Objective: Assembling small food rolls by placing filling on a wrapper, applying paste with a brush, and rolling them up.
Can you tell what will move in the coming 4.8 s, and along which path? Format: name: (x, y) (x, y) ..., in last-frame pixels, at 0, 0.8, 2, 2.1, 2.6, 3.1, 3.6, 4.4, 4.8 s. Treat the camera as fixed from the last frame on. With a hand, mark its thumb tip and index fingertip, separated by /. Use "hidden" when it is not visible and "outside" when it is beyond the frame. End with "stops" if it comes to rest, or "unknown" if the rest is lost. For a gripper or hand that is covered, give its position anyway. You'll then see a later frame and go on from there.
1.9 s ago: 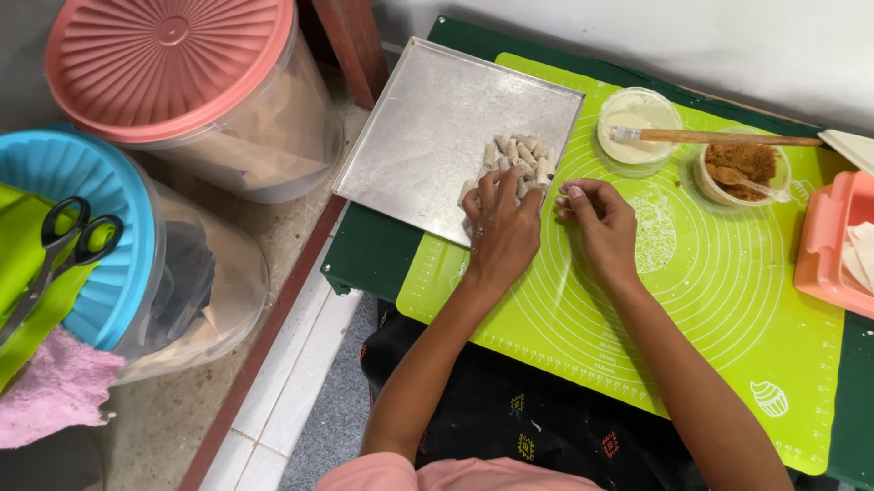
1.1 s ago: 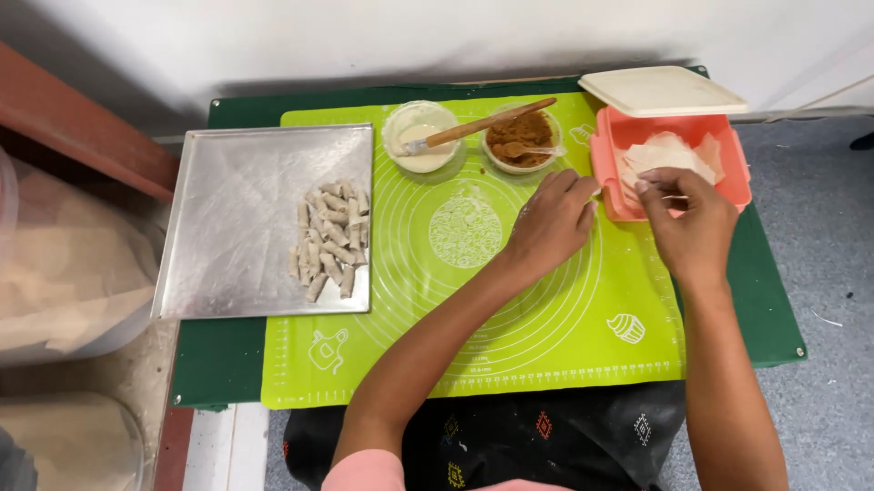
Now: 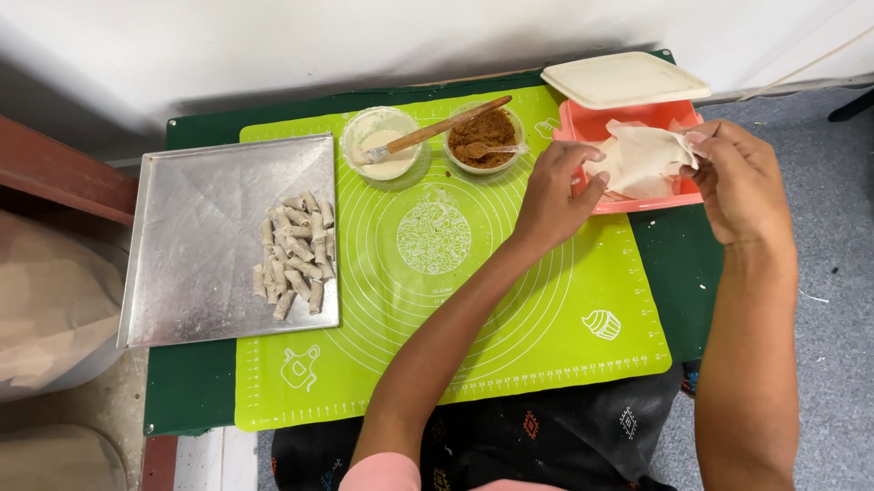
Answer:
triangular white pastry wrapper: (642, 158) (457, 231) (434, 260) stops
left hand: (604, 177)/(602, 158) (447, 227)/(436, 205) (410, 230)/(408, 230) (406, 221)/(405, 225) (441, 186)/(444, 195) (457, 173)/(456, 176) (450, 175)/(440, 191) (453, 173)/(446, 187) (454, 174)/(447, 188)
right hand: (693, 137)/(686, 144) (467, 221)/(475, 187) (486, 205)/(489, 203) (490, 200)/(492, 200) (509, 177)/(518, 161) (502, 155)/(516, 146) (504, 133)/(510, 135) (496, 138)/(502, 139) (502, 144)/(510, 144)

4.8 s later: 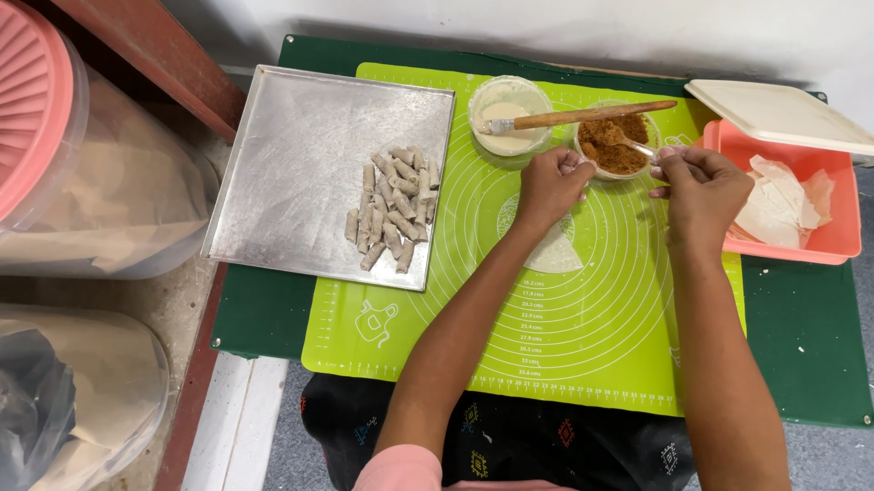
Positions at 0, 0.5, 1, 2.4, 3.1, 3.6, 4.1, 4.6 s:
small clear plastic spoon: (632, 145) (603, 210) (577, 238) (579, 237) (609, 221) (647, 168) (645, 150) (636, 152)
left hand: (592, 167)/(581, 179) (536, 191)/(538, 192) (527, 245)/(524, 235) (527, 236)/(538, 233) (520, 229)/(523, 230) (594, 189)/(578, 197) (605, 174)/(602, 183) (500, 142)/(497, 157)
right hand: (661, 148)/(668, 150) (638, 215)/(643, 208) (607, 241)/(611, 235) (612, 244)/(620, 238) (643, 232)/(650, 226) (687, 188)/(696, 180) (673, 160)/(682, 153) (667, 140)/(671, 131)

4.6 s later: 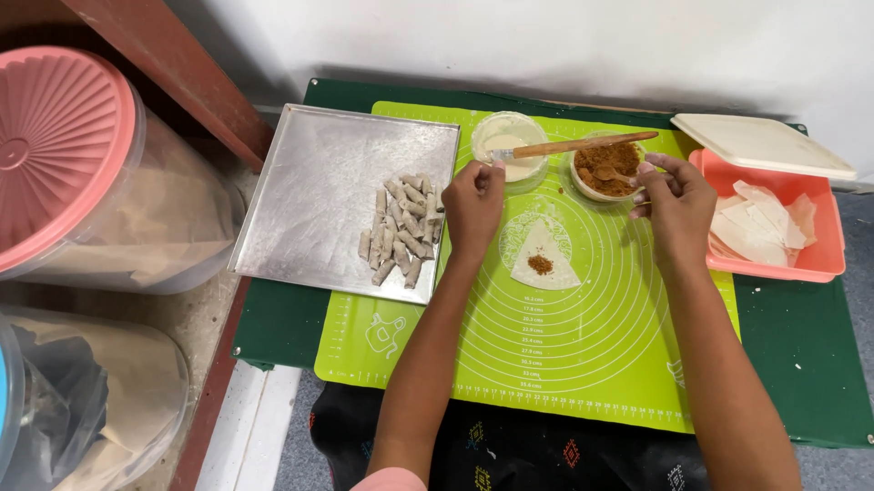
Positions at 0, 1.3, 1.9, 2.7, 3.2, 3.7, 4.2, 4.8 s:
wooden-handled pastry brush: (572, 145) (633, 180) (668, 213) (650, 230) (653, 235) (655, 236) (649, 240) (675, 225)
left hand: (497, 167)/(495, 181) (493, 170)/(495, 184) (512, 204)/(511, 213) (519, 245)/(516, 239) stops
right hand: (645, 166)/(650, 158) (687, 175)/(671, 180) (736, 214)/(726, 229) (707, 223)/(696, 229) (715, 227)/(708, 232) (712, 230)/(706, 235) (708, 232)/(699, 239) (748, 230)/(729, 242)

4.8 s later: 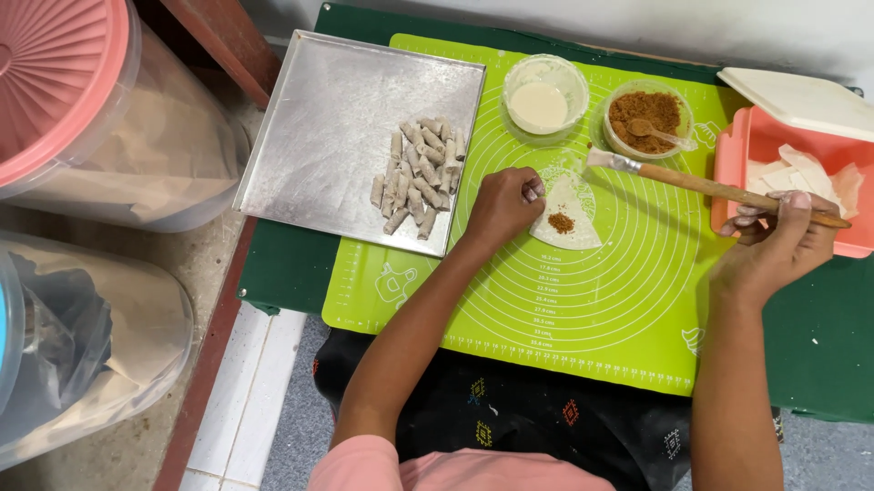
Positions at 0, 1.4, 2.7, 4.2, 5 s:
wooden-handled pastry brush: (716, 190) (616, 92) stops
left hand: (538, 199)/(539, 197) (521, 175)/(535, 124) (546, 215)/(546, 204) (552, 236)/(550, 221) (544, 236)/(552, 226)
right hand: (799, 197)/(773, 209) (698, 97)/(699, 104) (566, 236)/(574, 239) (565, 241)/(573, 236) (574, 243)/(572, 236)

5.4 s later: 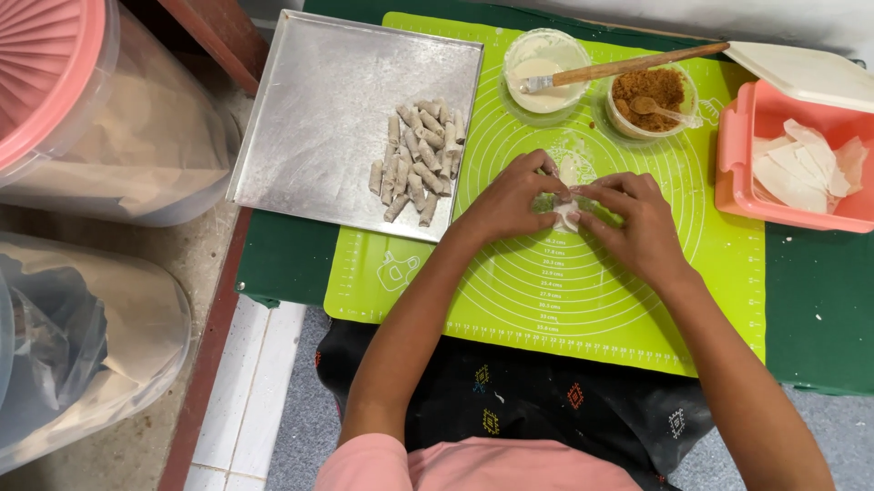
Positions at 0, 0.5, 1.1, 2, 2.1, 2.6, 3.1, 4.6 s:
left hand: (553, 220)/(562, 203) (540, 203)/(555, 190) (553, 229)/(559, 217) (558, 213)/(548, 214) (557, 211)/(547, 215) (556, 209)/(545, 206) (554, 223)/(554, 210) (555, 204)/(552, 201)
right hand: (581, 215)/(580, 191) (570, 219)/(581, 197) (574, 218)/(580, 196) (575, 225)/(580, 213) (578, 218)/(580, 211) (579, 213)/(586, 209) (579, 219)/(581, 206) (574, 212)/(577, 197)

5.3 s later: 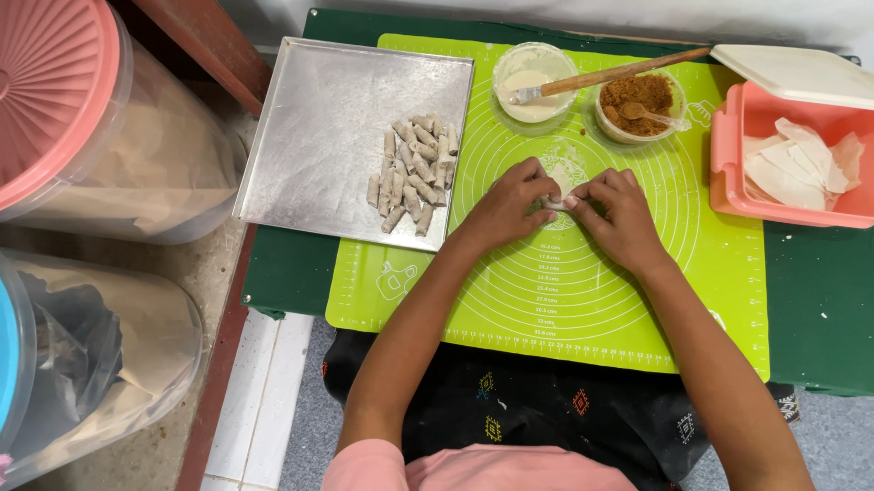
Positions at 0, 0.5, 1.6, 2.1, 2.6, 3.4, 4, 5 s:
triangular white pastry wrapper: (557, 202) (558, 200) (558, 196) (559, 195) (561, 191) (564, 182) (569, 166) (429, 156)
left hand: (553, 216)/(552, 203) (553, 206)/(550, 194) (549, 197)/(548, 192) (548, 195)/(548, 191) (551, 189)/(550, 187) (550, 182)/(554, 184) (553, 175)/(556, 167) (431, 177)/(423, 165)
right hand: (570, 203)/(573, 201) (566, 204)/(570, 197) (567, 197)/(568, 189) (567, 199)/(568, 190) (567, 197)/(569, 185) (574, 180)/(571, 176) (573, 195)/(585, 178) (431, 158)/(441, 149)

